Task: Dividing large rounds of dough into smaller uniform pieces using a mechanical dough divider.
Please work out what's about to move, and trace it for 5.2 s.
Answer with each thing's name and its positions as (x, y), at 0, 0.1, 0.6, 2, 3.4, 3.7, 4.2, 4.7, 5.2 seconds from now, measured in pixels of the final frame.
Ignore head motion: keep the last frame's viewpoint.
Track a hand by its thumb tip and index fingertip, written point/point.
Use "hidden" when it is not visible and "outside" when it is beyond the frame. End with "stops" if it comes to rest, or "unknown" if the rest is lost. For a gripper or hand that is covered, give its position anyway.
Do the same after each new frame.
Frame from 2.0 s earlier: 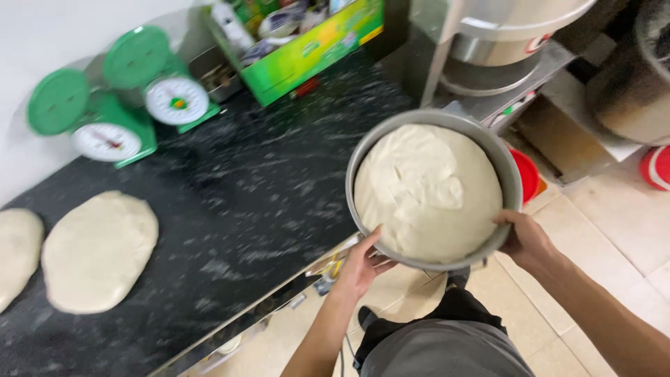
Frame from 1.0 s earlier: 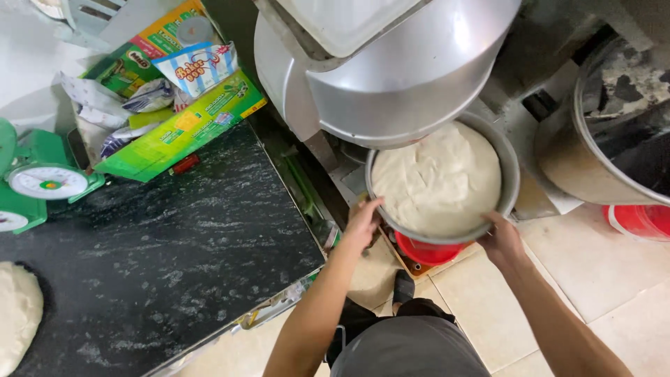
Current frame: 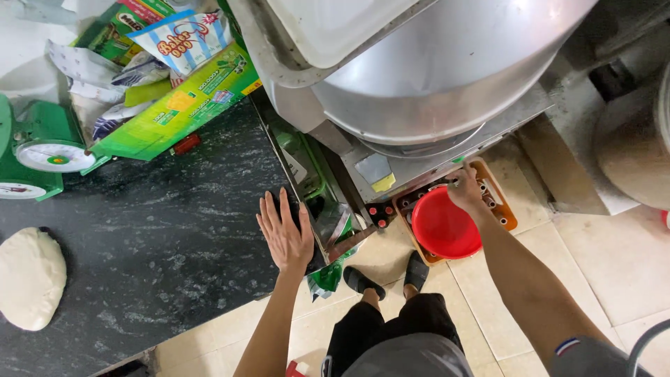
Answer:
round metal pan: (424, 149) (424, 149) (424, 149) (424, 149) (424, 149) (424, 149) (424, 149) (424, 149) (422, 134)
left hand: (301, 207)/(281, 189) (301, 207)/(281, 188) (304, 211)/(283, 191) (294, 240)/(301, 249) (305, 238)/(305, 249) (303, 241)/(305, 249) (304, 238)/(301, 250) (309, 234)/(299, 250) (308, 229)/(302, 244)
right hand: (449, 176)/(451, 172) (444, 183)/(442, 177) (446, 187)/(444, 181) (389, 261)/(388, 238) (383, 245)/(388, 219) (386, 240)/(391, 215) (438, 166)/(434, 154) (474, 123)/(448, 131) (464, 122)/(434, 124)

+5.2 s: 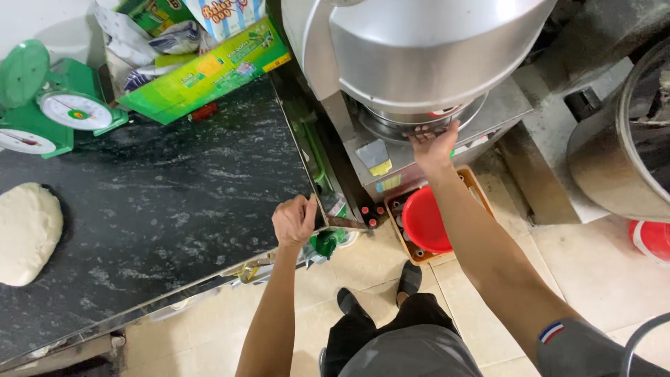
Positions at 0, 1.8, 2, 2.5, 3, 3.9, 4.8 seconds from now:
round metal pan: (421, 124) (24, 344) outside outside outside outside outside
large dough round: hidden (73, 304) (6, 320) outside (46, 256) (99, 214) (104, 204)
left hand: (314, 196)/(306, 212) outside outside outside (7, 295)/(44, 271) (95, 224)/(104, 214) outside

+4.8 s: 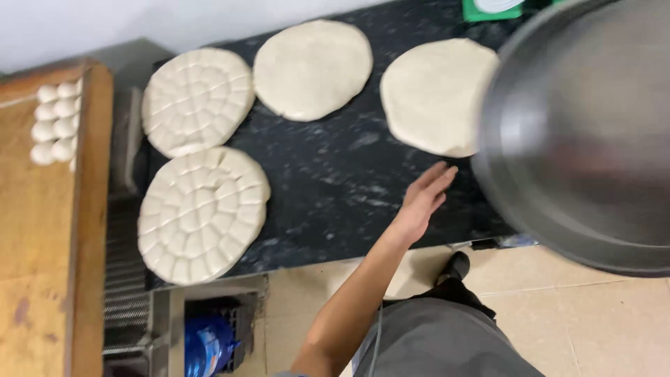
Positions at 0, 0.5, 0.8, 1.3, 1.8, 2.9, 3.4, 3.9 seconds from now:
round metal pan: (456, 164) (362, 204) (339, 195) stops
large dough round: (594, 96) (607, 88) (607, 88) (607, 88) (607, 88) (607, 88) (607, 88) hidden
large dough round: (438, 96) (438, 96) (438, 96) (452, 112) (458, 110) (455, 113) (488, 103) (351, 76)
left hand: (443, 176)/(448, 168) (293, 226)/(287, 206) (272, 190)/(259, 180) (413, 66)/(394, 56) (440, 77)/(434, 74) (439, 80)/(438, 71) (459, 85)/(469, 49) (301, 81)/(285, 18)

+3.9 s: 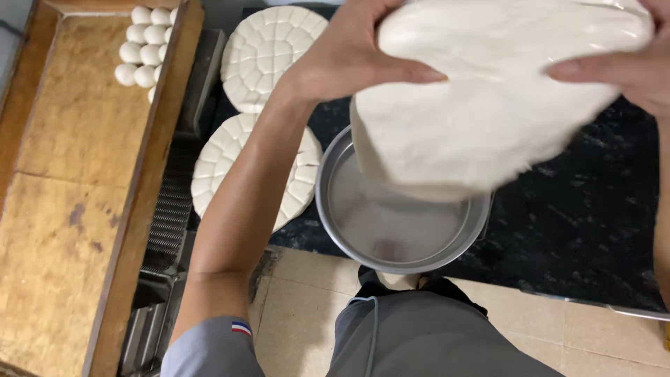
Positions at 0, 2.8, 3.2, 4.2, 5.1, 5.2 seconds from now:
left hand: (434, 85)/(441, 10) outside outside unknown
right hand: (577, 69)/(583, 27) outside outside unknown

